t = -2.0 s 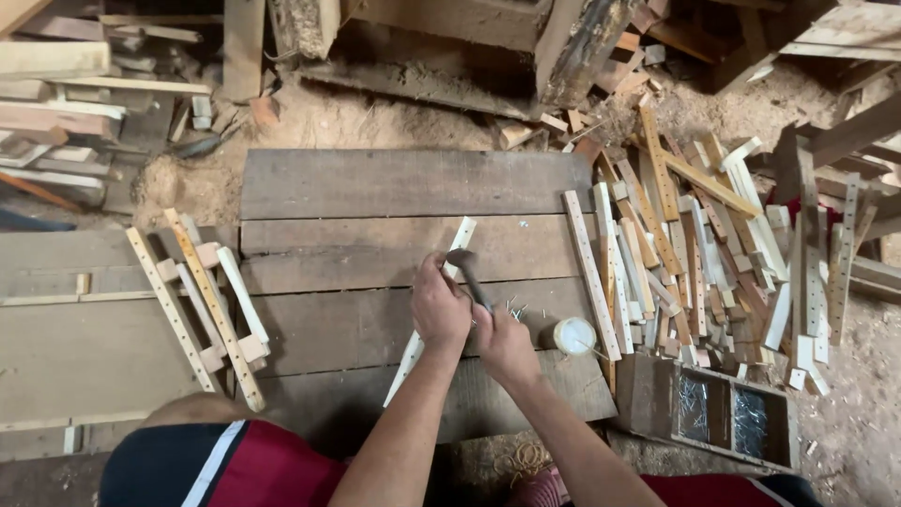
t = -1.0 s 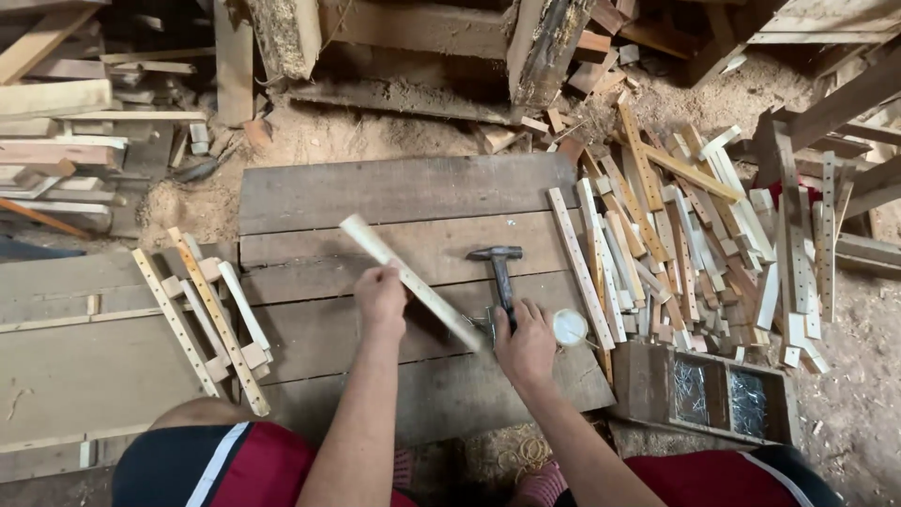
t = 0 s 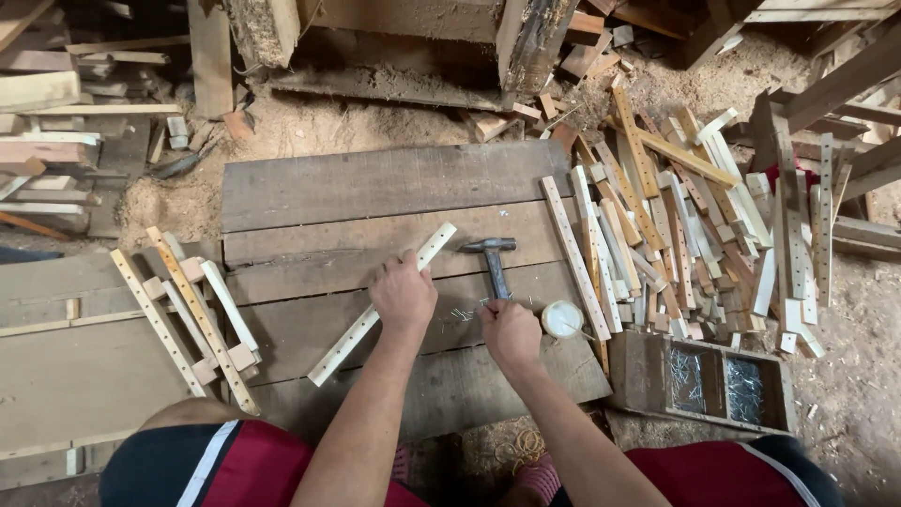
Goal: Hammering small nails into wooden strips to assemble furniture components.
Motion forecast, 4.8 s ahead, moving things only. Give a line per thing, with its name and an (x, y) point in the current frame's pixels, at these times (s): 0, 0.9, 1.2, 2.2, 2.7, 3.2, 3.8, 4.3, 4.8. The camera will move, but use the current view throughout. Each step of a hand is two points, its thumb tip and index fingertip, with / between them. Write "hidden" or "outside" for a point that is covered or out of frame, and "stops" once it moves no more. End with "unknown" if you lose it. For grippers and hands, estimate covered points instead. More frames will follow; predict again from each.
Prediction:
small dark hammer: (497, 272) (497, 272) (497, 272) (463, 266) (443, 279) (440, 283) (452, 272) (446, 281) (464, 302)
small steel nail: (486, 306) (430, 269) (427, 268) (417, 263) (417, 265) hidden hidden hidden hidden
right hand: (484, 312)/(487, 313) (437, 261)/(437, 258) (430, 264)/(428, 270) (469, 299)/(460, 301) (450, 307)/(442, 311) (449, 309)/(446, 314) (462, 301)/(454, 302) (458, 308)/(448, 311) (464, 321)/(452, 327)

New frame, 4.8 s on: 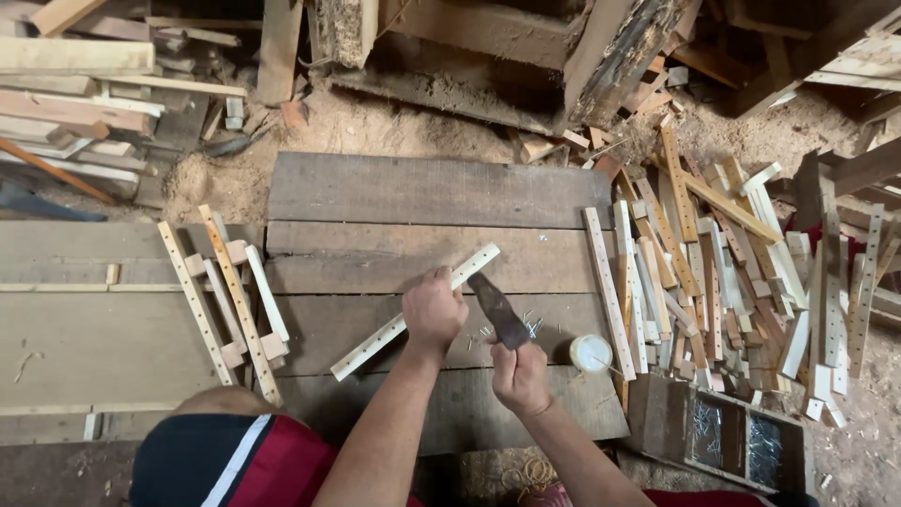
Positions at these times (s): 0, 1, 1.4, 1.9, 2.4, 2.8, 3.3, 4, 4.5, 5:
pale wooden strip with drilled holes: (415, 311) (417, 308) (423, 298) (423, 298) (430, 303) stops
small dark hammer: (505, 324) (479, 292) (516, 309) (515, 307) (515, 312) (515, 312) (515, 312) (515, 311) (533, 303) (521, 285)
small steel nail: hidden hidden hidden hidden hidden (534, 316) (484, 281) (478, 268) stops
left hand: (457, 292)/(449, 277) (456, 292)/(452, 279) (470, 275)/(462, 268) (471, 278)/(464, 270) (477, 285)/(473, 272) (457, 259)/(453, 243) (477, 288)/(479, 278) (480, 265)/(484, 262) (480, 273)/(487, 269) (482, 275)/(486, 271)
right hand: (503, 343)/(489, 347) (482, 310)/(489, 331) (517, 339)/(528, 330) (505, 340)/(521, 336) (526, 323)/(531, 325) (532, 317)/(533, 318) (503, 288)/(495, 276) (504, 308)/(522, 304) (525, 316)/(531, 325) (523, 312)/(517, 297)

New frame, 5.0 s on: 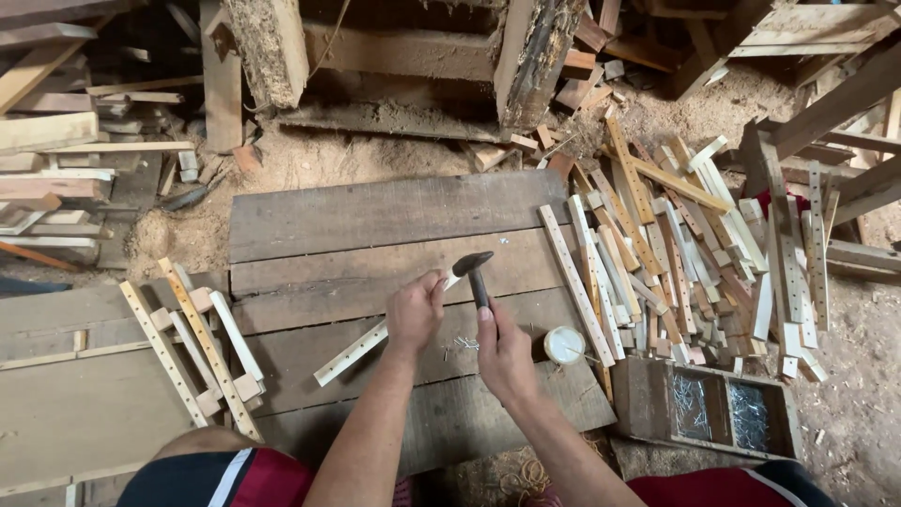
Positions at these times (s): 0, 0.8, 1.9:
right hand: (482, 314)/(476, 299) (480, 316)/(473, 319) (467, 317)/(474, 333)

